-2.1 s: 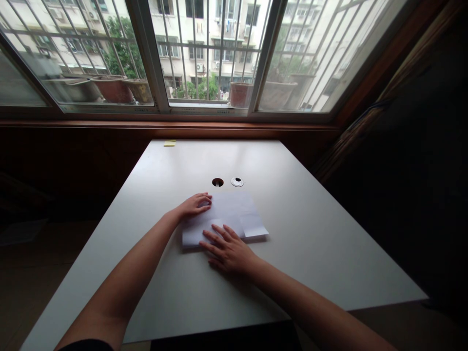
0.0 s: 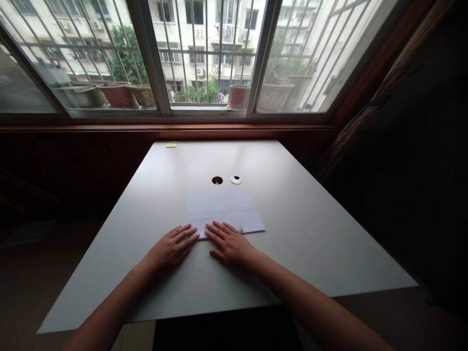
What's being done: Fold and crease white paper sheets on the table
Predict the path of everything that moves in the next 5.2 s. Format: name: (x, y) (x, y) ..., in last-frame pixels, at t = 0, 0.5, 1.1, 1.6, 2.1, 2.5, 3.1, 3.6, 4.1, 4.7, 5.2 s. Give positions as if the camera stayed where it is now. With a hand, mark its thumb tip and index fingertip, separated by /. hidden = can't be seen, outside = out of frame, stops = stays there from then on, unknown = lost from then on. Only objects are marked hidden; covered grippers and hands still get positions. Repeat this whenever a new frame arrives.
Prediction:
white paper sheets: (222, 214) (221, 216) (221, 214) (220, 214) (210, 208) (215, 202) (218, 209) (219, 224) (217, 230) stops
left hand: (188, 248)/(201, 236) (189, 247)/(200, 235) (190, 235)/(200, 230) (191, 234)/(197, 231) (184, 209)/(184, 202) (168, 203)/(172, 199) (179, 205)/(181, 204) (184, 203)/(184, 203) (197, 212)/(198, 208) (201, 216)/(203, 213) (201, 217)/(202, 215)
right hand: (212, 253)/(206, 232) (240, 244)/(231, 227) (240, 235)/(233, 226) (240, 229)/(235, 228) (241, 215)/(241, 219) (251, 205)/(247, 206) (249, 211)/(244, 212) (247, 214)/(244, 215) (241, 220)/(238, 222) (236, 219)/(231, 216) (233, 218)/(230, 219)

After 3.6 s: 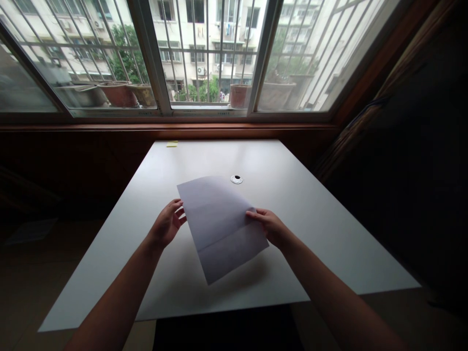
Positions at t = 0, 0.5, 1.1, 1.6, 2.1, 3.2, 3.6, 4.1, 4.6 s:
white paper sheets: (220, 224) (218, 230) (219, 232) (219, 232) (219, 232) (218, 233) (219, 234) stops
left hand: (184, 203)/(184, 203) (198, 212)/(199, 208) (202, 216)/(203, 213) (202, 217)/(202, 214) (201, 218)/(203, 214) (200, 214)/(200, 212) (196, 194)/(193, 185) (221, 195)/(222, 188) (220, 193)/(217, 193)
right hand: (248, 214)/(245, 215) (241, 220)/(238, 222) (236, 219)/(231, 216) (234, 218)/(231, 218) (233, 220)/(230, 221) stops

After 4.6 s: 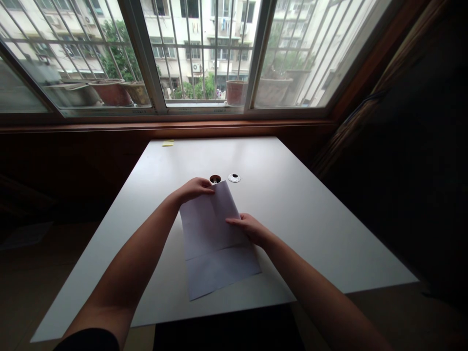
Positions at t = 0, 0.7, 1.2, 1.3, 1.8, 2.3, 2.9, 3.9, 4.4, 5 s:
white paper sheets: (216, 237) (215, 235) (213, 233) (214, 233) (212, 236) (213, 235) (216, 236) (222, 225) stops
left hand: (215, 192)/(213, 193) (210, 191)/(209, 190) (205, 190)/(204, 188) (205, 190)/(205, 186) (209, 189)/(210, 186) (212, 186)/(210, 187) (217, 186)/(219, 177) (194, 194)/(193, 186) (196, 195)/(193, 185) (198, 200)/(200, 195)
right hand: (227, 221)/(225, 223) (235, 219)/(232, 223) (238, 220)/(237, 224) (238, 220)/(237, 225) (237, 222)/(236, 226) (237, 223)/(236, 226) (225, 210)/(228, 212) (239, 206)/(238, 207) (238, 208)/(235, 206) (235, 208)/(234, 205)

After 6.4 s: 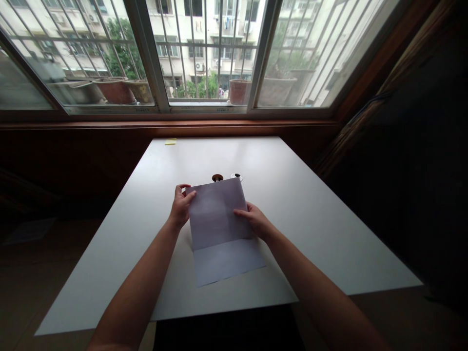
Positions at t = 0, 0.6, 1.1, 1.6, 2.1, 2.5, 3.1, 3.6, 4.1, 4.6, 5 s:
white paper sheets: (222, 227) (223, 230) (222, 216) (222, 206) (227, 222) stops
left hand: (196, 192)/(189, 186) (197, 192)/(193, 189) (194, 187)/(188, 181) (171, 187)/(166, 180) (181, 212)/(185, 209) (188, 221)/(191, 212) (195, 217)/(196, 207) (214, 261)/(223, 244) (210, 261)/(225, 253) (220, 259)/(227, 238) (214, 259)/(221, 240)
right hand: (235, 211)/(233, 207) (233, 212)/(232, 205) (235, 204)/(235, 197) (241, 208)/(233, 206) (232, 236)/(228, 239) (230, 258)/(225, 241) (230, 253)/(225, 242) (231, 251)/(225, 241) (253, 241)/(243, 230) (262, 236)/(252, 223) (263, 235)/(255, 224)

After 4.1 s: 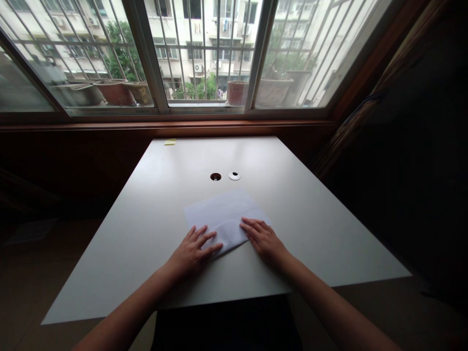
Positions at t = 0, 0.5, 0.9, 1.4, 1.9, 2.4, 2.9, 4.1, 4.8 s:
white paper sheets: (225, 220) (226, 220) (224, 219) (225, 221) (229, 237) (225, 237) stops
left hand: (209, 254)/(222, 246) (218, 253)/(224, 232) (213, 252)/(219, 235) (194, 253)/(197, 223) (200, 262)/(207, 242) (192, 252)/(201, 238) (193, 247)/(200, 238) (204, 200)/(196, 194) (202, 201)/(191, 191)
right hand: (249, 235)/(240, 225) (258, 231)/(249, 218) (259, 229)/(251, 220) (262, 220)/(252, 212) (254, 253)/(251, 251) (255, 242)/(249, 239) (236, 237)/(230, 224) stops

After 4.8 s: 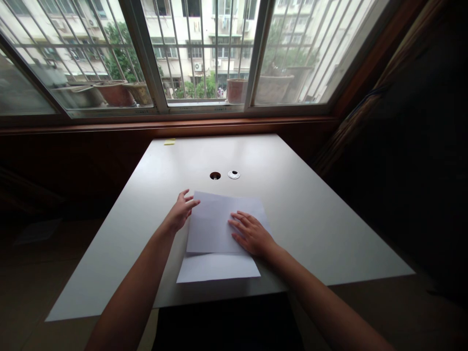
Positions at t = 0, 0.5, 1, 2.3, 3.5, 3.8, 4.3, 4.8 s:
white paper sheets: (223, 236) (220, 230) (219, 228) (220, 211) stops
left hand: (201, 200)/(190, 190) (199, 204)/(196, 195) (192, 202)/(190, 195) (191, 214)/(189, 194) (188, 213)/(191, 196) stops
right hand: (235, 234)/(229, 222) (238, 211)/(233, 198) (238, 195)/(238, 193) (244, 184)/(242, 183) (250, 189)/(245, 181) (248, 190)/(244, 182) (239, 188)/(238, 175) (229, 182)/(227, 177)

